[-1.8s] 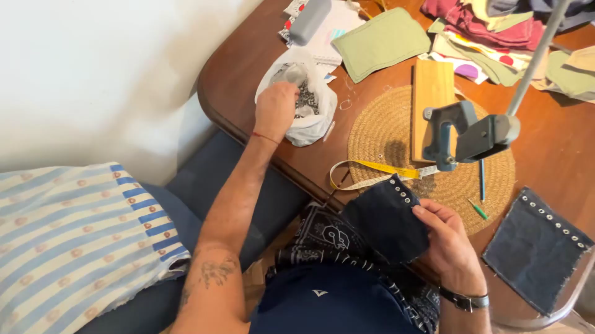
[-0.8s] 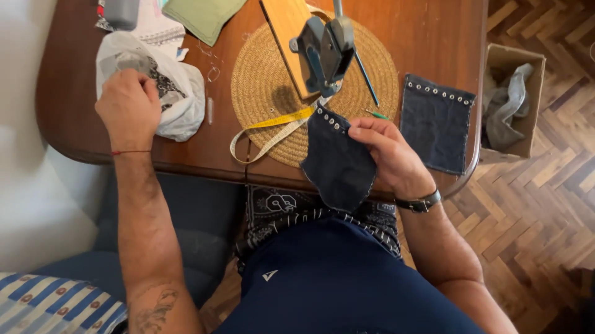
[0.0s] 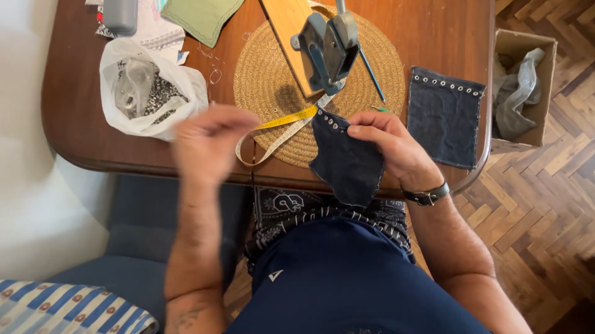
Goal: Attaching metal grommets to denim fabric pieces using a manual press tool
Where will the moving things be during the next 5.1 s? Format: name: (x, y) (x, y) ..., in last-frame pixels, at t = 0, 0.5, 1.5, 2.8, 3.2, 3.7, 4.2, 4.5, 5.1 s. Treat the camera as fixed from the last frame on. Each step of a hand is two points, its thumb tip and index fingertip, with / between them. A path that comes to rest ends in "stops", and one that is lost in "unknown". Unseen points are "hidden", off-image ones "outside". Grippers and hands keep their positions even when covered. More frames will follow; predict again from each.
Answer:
dark denim piece with grey reverse side: (346, 158) (358, 169) (355, 171) (337, 182) (349, 188) (339, 164) (328, 152) (338, 154) (346, 180)
small metal grommet: (217, 110) (341, 153) (343, 159) (344, 181) (341, 180) (338, 180) (341, 165) hidden hidden
left hand: (261, 117)/(255, 115) (344, 157)/(339, 151) (341, 165)/(339, 159) (333, 196)/(347, 190) (334, 197)/(350, 186) (335, 190)/(343, 184) (339, 179)/(350, 174) (349, 179)/(351, 170) (334, 139)/(332, 140)
right hand: (349, 129)/(345, 131) (347, 148)/(340, 145) (347, 159)/(345, 154) (353, 184)/(347, 185) (351, 181)/(349, 180) (350, 195)/(341, 191) (355, 175)/(350, 176) (352, 161)/(349, 167) (352, 143)/(351, 150)

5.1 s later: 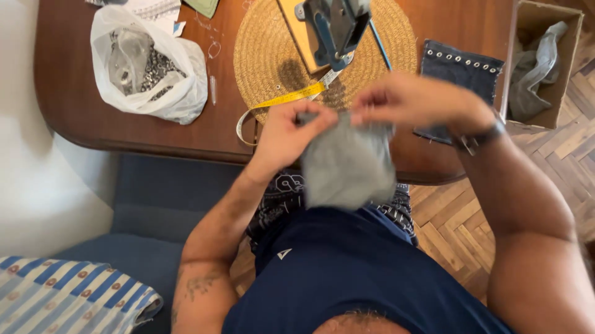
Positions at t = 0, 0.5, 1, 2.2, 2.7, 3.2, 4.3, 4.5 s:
dark denim piece with grey reverse side: (347, 161) (339, 103) (338, 99) (343, 103) stops
manual grommet press with lever: (335, 26) (335, 26) (335, 26) (333, 24) (340, 27) (351, 62) (340, 15) (336, 17)
left hand: (335, 118)/(333, 119) (327, 63)/(324, 61) (324, 58)/(323, 57) (343, 63)/(333, 50) (346, 66)/(336, 57) outside outside outside
right hand: (354, 122)/(353, 130) (345, 65)/(335, 56) (342, 51)/(342, 53) unknown

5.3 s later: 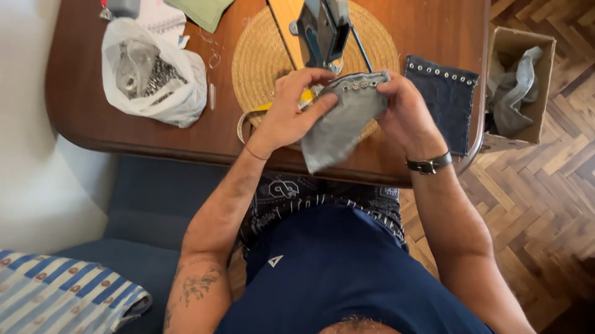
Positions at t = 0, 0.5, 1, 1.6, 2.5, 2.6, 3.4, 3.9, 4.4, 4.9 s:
dark denim piece with grey reverse side: (341, 116) (342, 153) (341, 153) (336, 153) (337, 151) (337, 151) (336, 150) (343, 149) (345, 153) (347, 158)
green seam ripper: (379, 98) (379, 98) (377, 92) (358, 121) (361, 126) (361, 126) (357, 125) (361, 124) (360, 136) (358, 139)
left hand: (335, 98)/(335, 83) (333, 127)/(331, 122) (328, 128)/(336, 114) (329, 128)/(327, 114) (328, 126)/(324, 111) (328, 126)/(323, 112) (326, 125)/(322, 118) (339, 130)/(325, 107) (342, 135)/(327, 111) (347, 141)/(334, 115)
right hand: (377, 87)/(368, 82) (368, 129)/(369, 126) (380, 94)/(383, 89) (352, 124)/(352, 120) (356, 125)/(353, 126) (355, 126)/(353, 126) (352, 125)/(348, 125) (358, 126)/(354, 124) (365, 136)/(359, 132) (362, 138)/(356, 136)

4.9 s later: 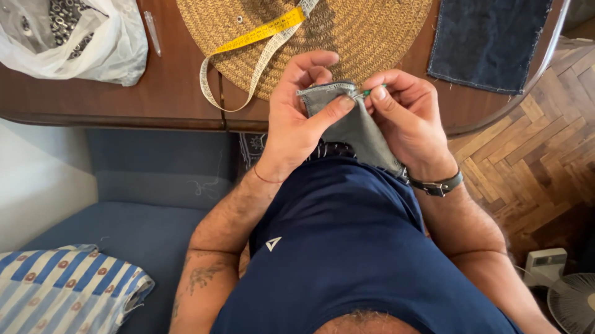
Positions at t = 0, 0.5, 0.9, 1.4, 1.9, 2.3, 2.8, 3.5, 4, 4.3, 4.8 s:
dark denim piece with grey reverse side: (351, 124) (346, 114) (332, 117) (321, 123) (324, 128) (317, 112) (319, 104) (341, 90) (348, 117) (347, 135) (320, 122)
green seam ripper: (368, 93) (382, 59) (393, 32) stops
left hand: (352, 101)/(332, 60) (332, 97)/(309, 59) (320, 105)/(300, 67) (314, 114)/(279, 74) (314, 117)/(292, 84) (125, 68)/(139, 61) outside/(68, 3) outside (265, 54)/(255, 45) (332, 100)/(329, 74) (320, 107)/(297, 89)
right hand: (374, 93)/(365, 87) (409, 32)/(400, 26) (339, 107)/(328, 71) (326, 87)/(326, 90) (322, 96)/(322, 101) (340, 81)/(332, 80) (351, 67)/(350, 74) (360, 63)/(360, 81) (356, 83)/(351, 92) (351, 106)/(349, 109) (327, 108)/(334, 93)

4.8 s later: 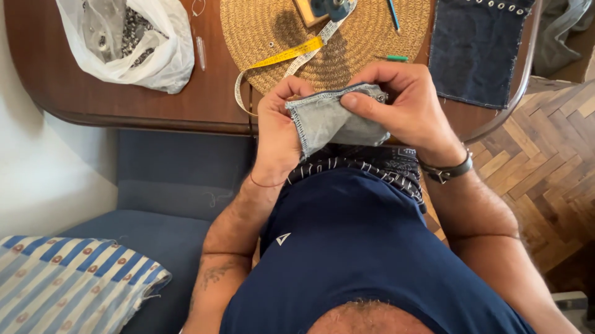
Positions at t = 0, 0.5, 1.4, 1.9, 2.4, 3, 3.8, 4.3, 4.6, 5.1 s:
dark denim piece with grey reverse side: (333, 119) (336, 122) (337, 124) (336, 130) (343, 131) (346, 129) (349, 127) (348, 122) (347, 105) (345, 53)
small metal grommet: hidden hidden hidden hidden hidden hidden (348, 105) (350, 96) (345, 78) hidden
left hand: (333, 108)/(314, 95) (340, 111)/(323, 107) (337, 111)/(311, 95) (336, 112)/(308, 98) (345, 116)/(315, 90) (344, 114)/(338, 105) (341, 110)/(338, 103) (345, 98)/(344, 99) (338, 79)/(339, 88) (333, 2)/(328, 2)
right hand: (340, 102)/(346, 91) (346, 107)/(351, 99) (347, 97)/(345, 98) (342, 112)/(347, 100) (347, 106)/(348, 103) (348, 103)/(350, 101) (353, 99)/(349, 101) (353, 89)/(351, 95) (350, 72)/(353, 76) (339, 3)/(357, 1)

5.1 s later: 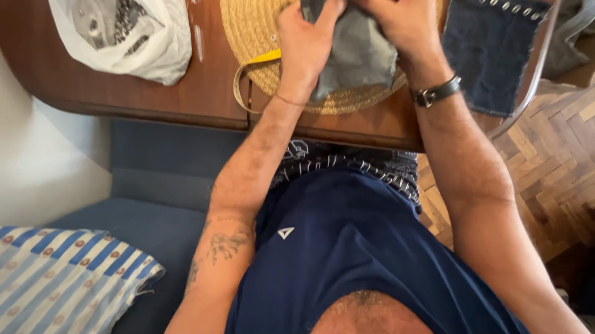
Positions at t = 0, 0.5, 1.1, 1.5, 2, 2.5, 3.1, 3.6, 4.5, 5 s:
dark denim piece with grey reverse side: (353, 51) (349, 48) (359, 51) (351, 49) (351, 49) (351, 49) (351, 49) (351, 49) (347, 45) (355, 38)
left hand: outside outside (356, 4)/outside (352, 6)/outside (356, 6)/outside outside outside outside outside outside
right hand: outside (352, 6)/(367, 1) outside outside unknown

